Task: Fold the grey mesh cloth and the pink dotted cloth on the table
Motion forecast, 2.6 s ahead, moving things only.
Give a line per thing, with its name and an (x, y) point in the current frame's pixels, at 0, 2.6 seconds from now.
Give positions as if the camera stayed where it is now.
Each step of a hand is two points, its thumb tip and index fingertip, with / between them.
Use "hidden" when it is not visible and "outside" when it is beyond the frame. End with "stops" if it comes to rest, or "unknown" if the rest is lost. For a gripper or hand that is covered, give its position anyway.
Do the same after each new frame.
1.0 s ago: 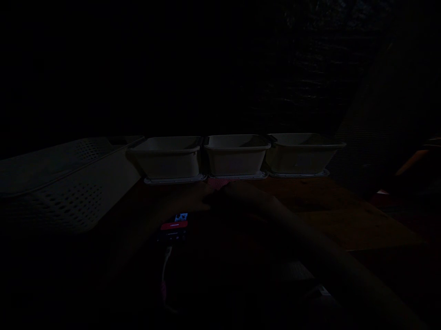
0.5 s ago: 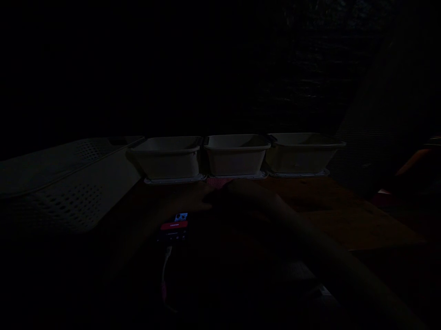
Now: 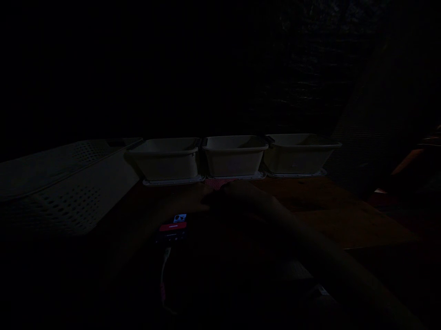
left hand: (211, 206)/(223, 199) (214, 204)/(228, 206)

